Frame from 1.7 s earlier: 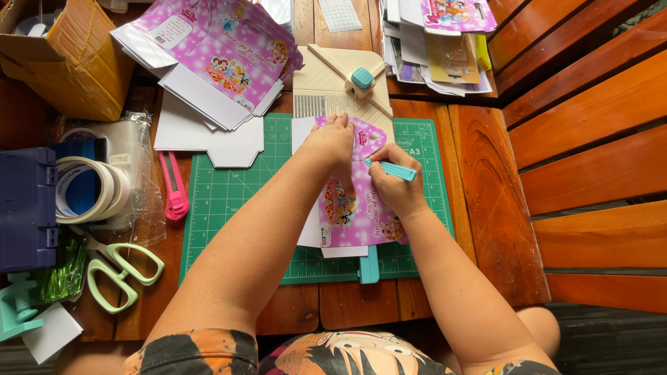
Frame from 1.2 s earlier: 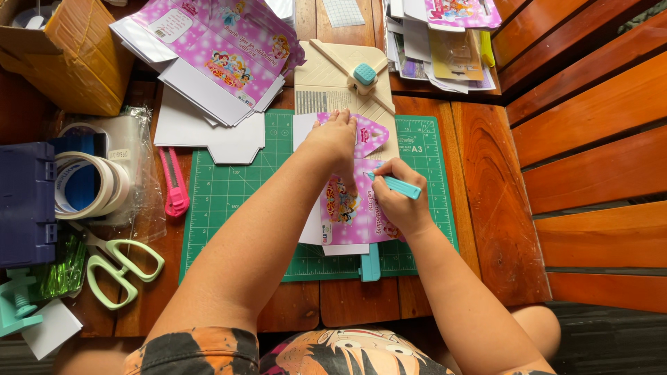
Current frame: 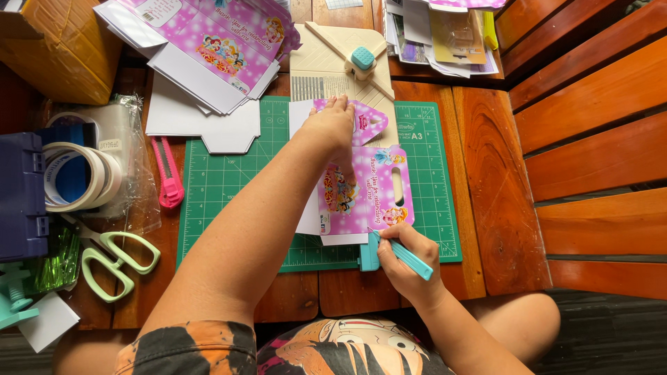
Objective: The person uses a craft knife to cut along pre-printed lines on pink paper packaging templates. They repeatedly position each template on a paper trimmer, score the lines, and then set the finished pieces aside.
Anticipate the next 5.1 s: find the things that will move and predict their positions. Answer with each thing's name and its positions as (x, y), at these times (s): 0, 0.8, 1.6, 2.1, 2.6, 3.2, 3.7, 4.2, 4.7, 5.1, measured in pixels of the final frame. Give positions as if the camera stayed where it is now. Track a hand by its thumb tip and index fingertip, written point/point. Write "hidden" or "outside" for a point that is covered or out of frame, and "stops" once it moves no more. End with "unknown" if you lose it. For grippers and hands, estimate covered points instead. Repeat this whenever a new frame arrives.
pink princess-print box template: (349, 174) (344, 171) (315, 139) stops
teal scoring tool: (406, 257) (437, 233) (403, 165) (402, 168) (399, 163) (400, 164) (399, 163) (399, 163) (399, 163) (413, 153)
left hand: (344, 168)/(352, 107) (334, 166)/(348, 106) (351, 179)/(349, 125) stops
right hand: (385, 241)/(382, 239) (416, 211)/(411, 206) (375, 155)/(383, 148) (374, 157)/(383, 149) (371, 156)/(380, 147) (371, 156)/(380, 147) (369, 158)/(380, 147) (368, 157)/(380, 147) (369, 157)/(381, 147) (389, 136)/(392, 132)

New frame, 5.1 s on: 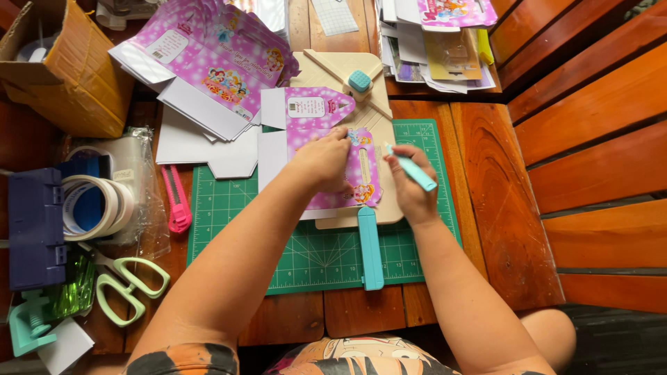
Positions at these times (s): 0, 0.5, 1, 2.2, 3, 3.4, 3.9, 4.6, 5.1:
teal scoring tool: (412, 170) (395, 121) (389, 123) (392, 143) (406, 175) (400, 180) (400, 189) (404, 203) (437, 201)
right hand: (387, 155)/(390, 150) (376, 113)/(372, 120) (372, 116)/(369, 123) (374, 134)/(370, 142) (384, 168)/(379, 175) (381, 171)/(376, 177) (382, 177)/(377, 185) (380, 192)/(375, 199) (419, 187)/(416, 182)

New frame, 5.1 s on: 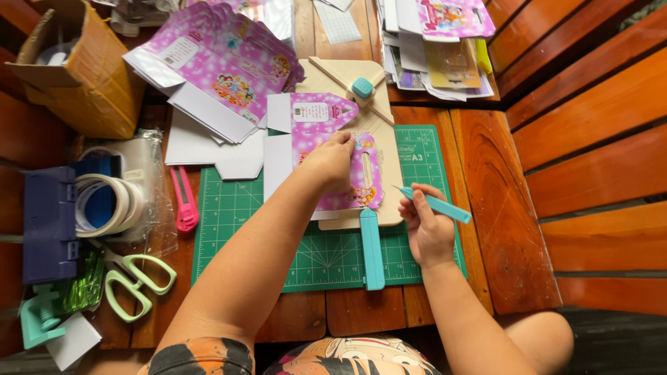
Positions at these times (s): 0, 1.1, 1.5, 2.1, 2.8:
pink princess-print box template: (321, 156) (258, 55) (201, 55) (215, 66) (215, 66)
teal scoring tool: (437, 204) (421, 226) stops
left hand: (357, 198)/(353, 138) (232, 118)/(209, 91) (228, 101)/(193, 94) (224, 122)/(208, 105) (215, 136)/(168, 117)
right hand: (419, 191)/(417, 186) (410, 214)/(396, 211) stops

